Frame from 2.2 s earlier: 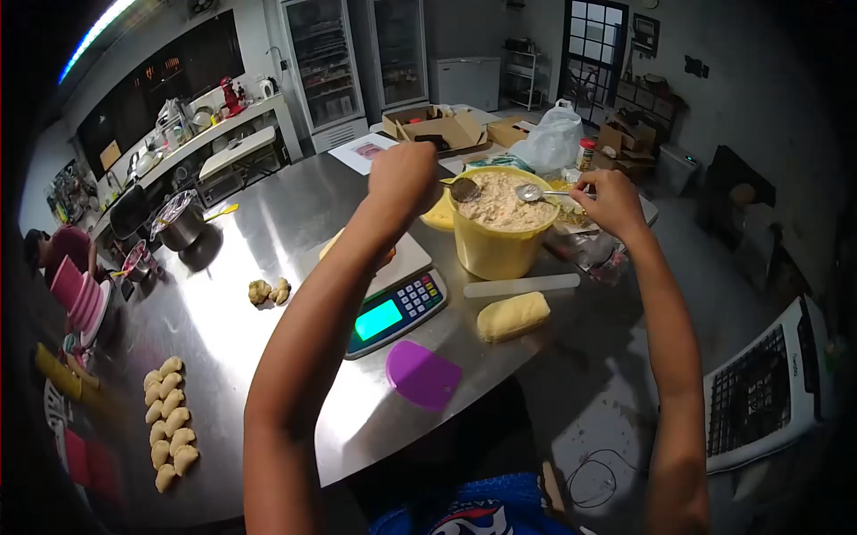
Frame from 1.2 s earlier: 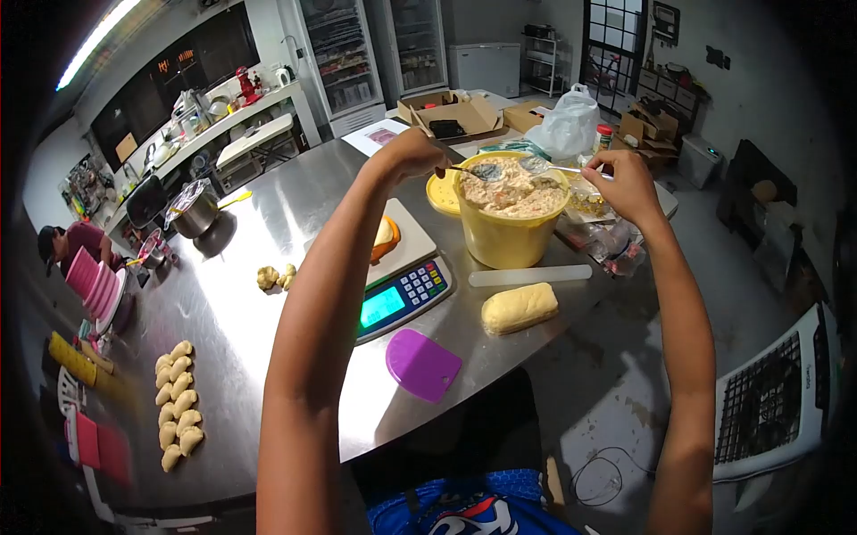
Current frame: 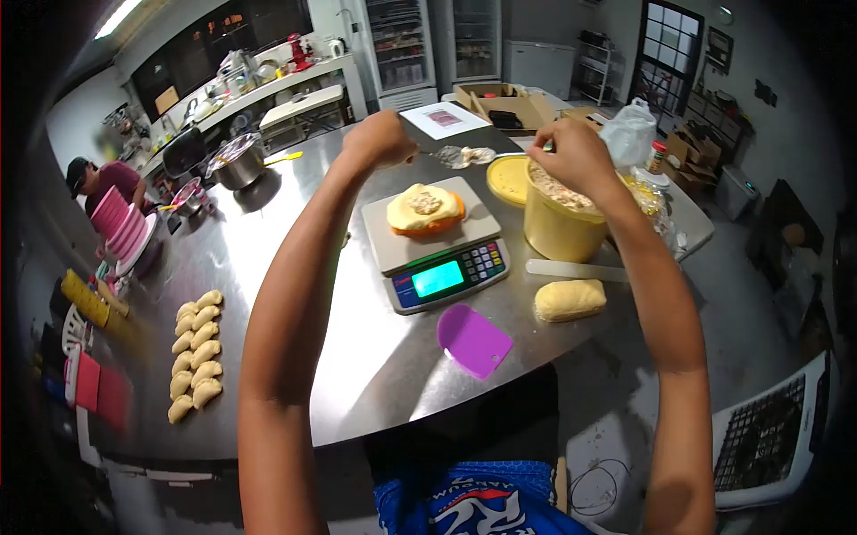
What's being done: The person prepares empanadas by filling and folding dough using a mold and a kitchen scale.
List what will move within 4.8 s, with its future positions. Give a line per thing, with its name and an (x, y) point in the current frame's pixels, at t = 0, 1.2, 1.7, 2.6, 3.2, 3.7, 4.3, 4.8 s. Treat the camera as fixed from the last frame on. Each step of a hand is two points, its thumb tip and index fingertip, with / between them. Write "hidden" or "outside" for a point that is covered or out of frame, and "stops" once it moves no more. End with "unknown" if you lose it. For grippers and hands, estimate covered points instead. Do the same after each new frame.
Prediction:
metal spoon: (437, 154) (380, 186) (386, 189) (386, 189) (387, 183) (411, 168) (469, 154) (372, 187)
long metal spoon: (503, 154) (450, 178) (460, 180) (435, 165) (451, 176) (520, 151) (592, 161) (462, 191)
left hand: (410, 153)/(404, 154) (354, 185)/(348, 186) (355, 187)/(352, 186) (358, 184)/(351, 184) (359, 178)/(353, 178) (378, 164)/(370, 165) (433, 147)/(424, 146) (344, 184)/(335, 181)
right hand: (531, 152)/(543, 148) (488, 183)/(486, 177) (489, 180)/(492, 177) (474, 169)/(472, 164) (491, 180)/(484, 175) (563, 160)/(559, 153) (631, 176)/(629, 171) (486, 181)/(497, 171)

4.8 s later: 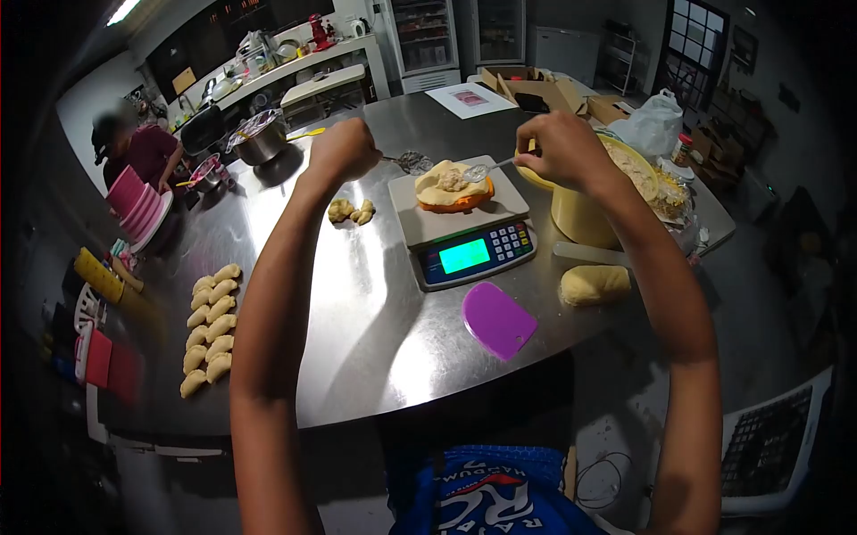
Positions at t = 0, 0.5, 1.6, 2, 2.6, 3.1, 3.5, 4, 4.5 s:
metal spoon: (400, 160) (413, 162) (419, 170) (414, 166) (446, 134) (578, 143) (591, 168) (585, 153) (571, 164)
long metal spoon: (493, 167) (456, 172) (454, 172) (450, 168) (499, 135) (637, 157) (650, 162) (640, 171) (630, 182)
left hand: (371, 157)/(362, 154) (379, 148)/(373, 142) (389, 156)/(389, 148) (386, 154)/(380, 144) (416, 121)/(407, 121) (554, 116)/(540, 107) (570, 141)/(568, 139) (568, 124)/(562, 124) (569, 146)/(542, 152)
right hand: (518, 158)/(529, 150) (476, 151)/(481, 140) (467, 152)/(465, 140) (461, 144)/(458, 134) (523, 120)/(531, 107) (665, 154)/(674, 149) (676, 159)/(679, 152) (664, 179)/(659, 172) (666, 184)/(660, 166)

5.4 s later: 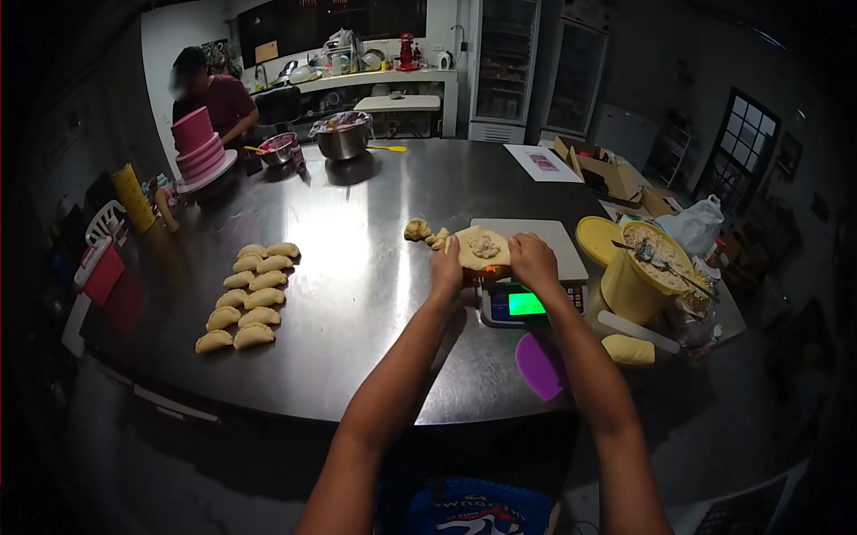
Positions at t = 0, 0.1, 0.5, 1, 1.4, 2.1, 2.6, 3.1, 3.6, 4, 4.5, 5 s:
long metal spoon: (675, 273) (675, 273) (675, 273) (675, 273) (675, 270) (529, 415) (508, 401) (501, 400) (684, 279) (677, 265) (651, 270) (651, 270)
orange empanada mold: (483, 262) (476, 260) (489, 340) (488, 409) (491, 426) (475, 416) (473, 415) (475, 417) (453, 420) (470, 418) (484, 423) (474, 452)
dough wrapper with filling: (482, 247) (475, 247) (493, 333) (493, 401) (491, 412) (467, 401) (462, 403) (464, 403) (454, 410) (465, 411) (479, 406) (476, 431)
left hand: (453, 234)/(467, 249) (444, 237)/(461, 246) (415, 343)/(459, 317) (489, 431)/(485, 382) (492, 426)/(479, 382) (500, 416)/(484, 381) (496, 412)/(470, 373) (486, 412)/(462, 375) (485, 438)/(468, 397) (430, 433)/(441, 400) (479, 414)/(484, 392) (473, 450)/(473, 416)
right hand: (510, 238)/(513, 245) (510, 234)/(508, 244) (550, 294)/(516, 300) (641, 320)/(651, 289) (697, 298)/(694, 280) (608, 422)/(571, 399) (585, 419)/(549, 397) (579, 420)/(543, 394) (710, 323)/(703, 303) (693, 286)/(692, 276) (504, 464)/(529, 365) (481, 446)/(508, 413)

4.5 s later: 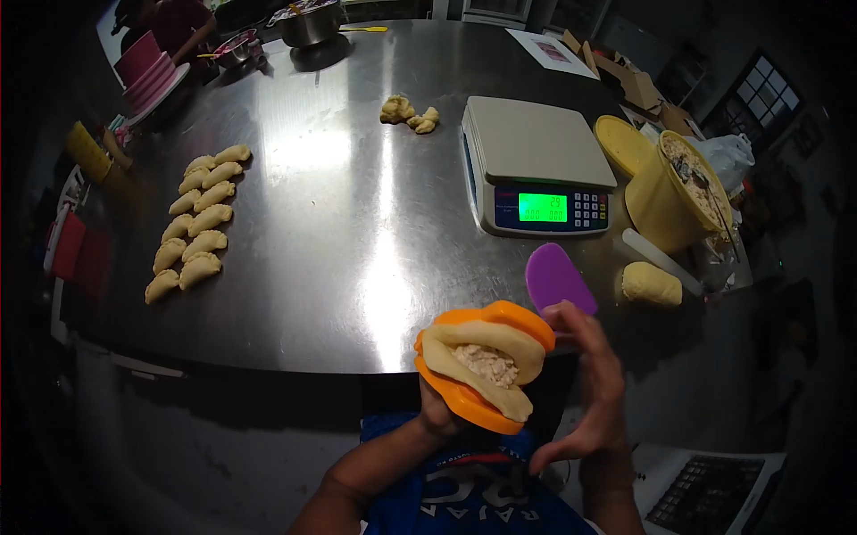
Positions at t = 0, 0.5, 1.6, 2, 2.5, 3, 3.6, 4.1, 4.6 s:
orange empanada mold: (483, 366) (480, 410) (504, 389) (493, 389) (493, 381) (478, 378) (461, 375) stops
dough wrapper with filling: (483, 365) (480, 412) (510, 393) (495, 382) (497, 373) (487, 375) (468, 374) (460, 372) (456, 376)
left hand: (480, 367)/(485, 329) (475, 438)/(476, 385) (521, 419)/(505, 378) (517, 408)/(498, 383) (503, 403)/(497, 376) (497, 403)/(493, 369) (485, 397)/(466, 365) (476, 395)/(464, 361) (478, 396)/(464, 366)
right hand: (519, 463)/(563, 313) (487, 428)/(527, 384) (502, 434)/(511, 365) (497, 390)/(503, 376) (511, 371)/(516, 364) (498, 390)/(508, 363) (610, 339)/(588, 355) (501, 386)/(491, 359) (484, 395)/(488, 373)

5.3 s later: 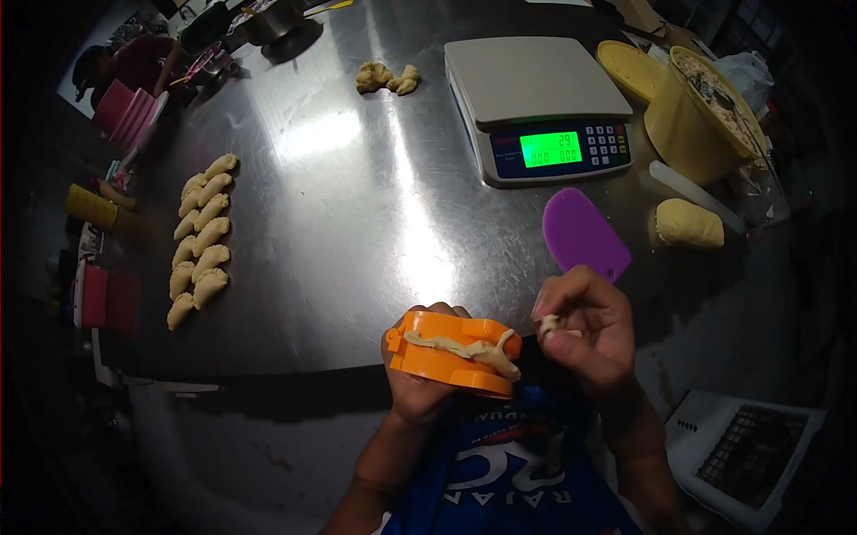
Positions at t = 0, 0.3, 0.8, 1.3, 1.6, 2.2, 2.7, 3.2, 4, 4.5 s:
orange empanada mold: (454, 353) (437, 329) (346, 227) (317, 177) (336, 190) (345, 194) (322, 188) (333, 193) stops
dough wrapper with filling: (461, 349) (440, 320) (346, 217) (322, 165) (341, 183) (343, 185) (325, 185) stops
left hand: (463, 373)/(447, 330) (439, 358)/(430, 296) (373, 252)/(344, 204) (300, 193)/(309, 150) (319, 216)/(330, 158) (330, 204)/(340, 165) (292, 204)/(314, 156) (310, 219)/(325, 161) (304, 211)/(317, 157) (299, 208)/(320, 160)
right hand: (557, 327)/(551, 326) (497, 327)/(475, 303) (415, 246)/(400, 214) (440, 75)/(429, 94) (405, 143)/(389, 144) (389, 200)/(387, 176) (452, 110)/(457, 143) (388, 211)/(374, 175) (423, 119)/(424, 146) (388, 202)/(380, 170)

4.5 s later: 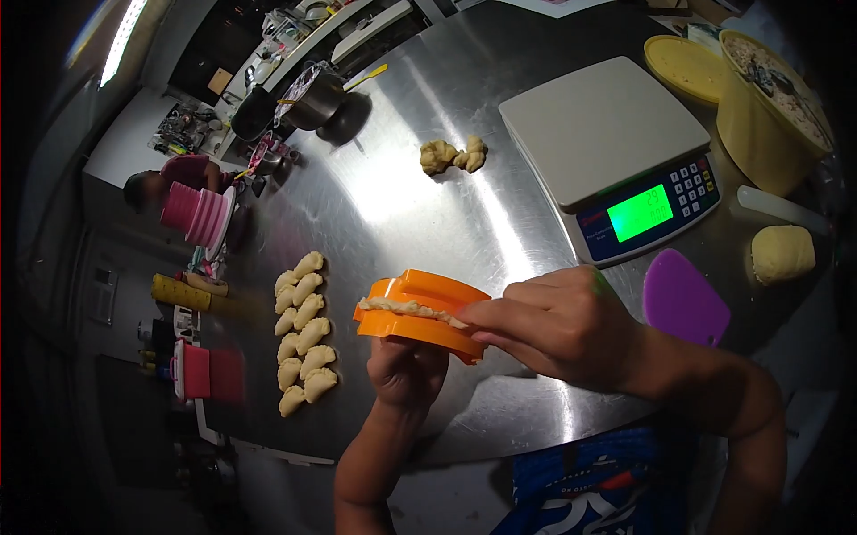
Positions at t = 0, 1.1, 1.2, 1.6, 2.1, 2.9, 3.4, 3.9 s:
orange empanada mold: (423, 314) (418, 312) (422, 312) (424, 324) (415, 310) (423, 305) (429, 307) (411, 297)
dough wrapper with filling: (418, 310) (416, 311) (420, 311) (422, 326) (414, 309) (421, 304) (427, 302) (413, 289)
left hand: (394, 343)/(405, 285) (381, 334)/(404, 278) (373, 339)/(400, 285) (400, 356)/(422, 298) (398, 340)/(404, 280) (429, 340)/(410, 288) (433, 350)/(415, 289) (408, 332)/(392, 280)
right hand: (482, 342)/(469, 311) (475, 343)/(476, 322) (478, 338)/(483, 320) (485, 341)/(496, 323) (502, 288)/(486, 252) (485, 316)/(489, 300) (490, 302)/(497, 308) (518, 271)/(517, 295)

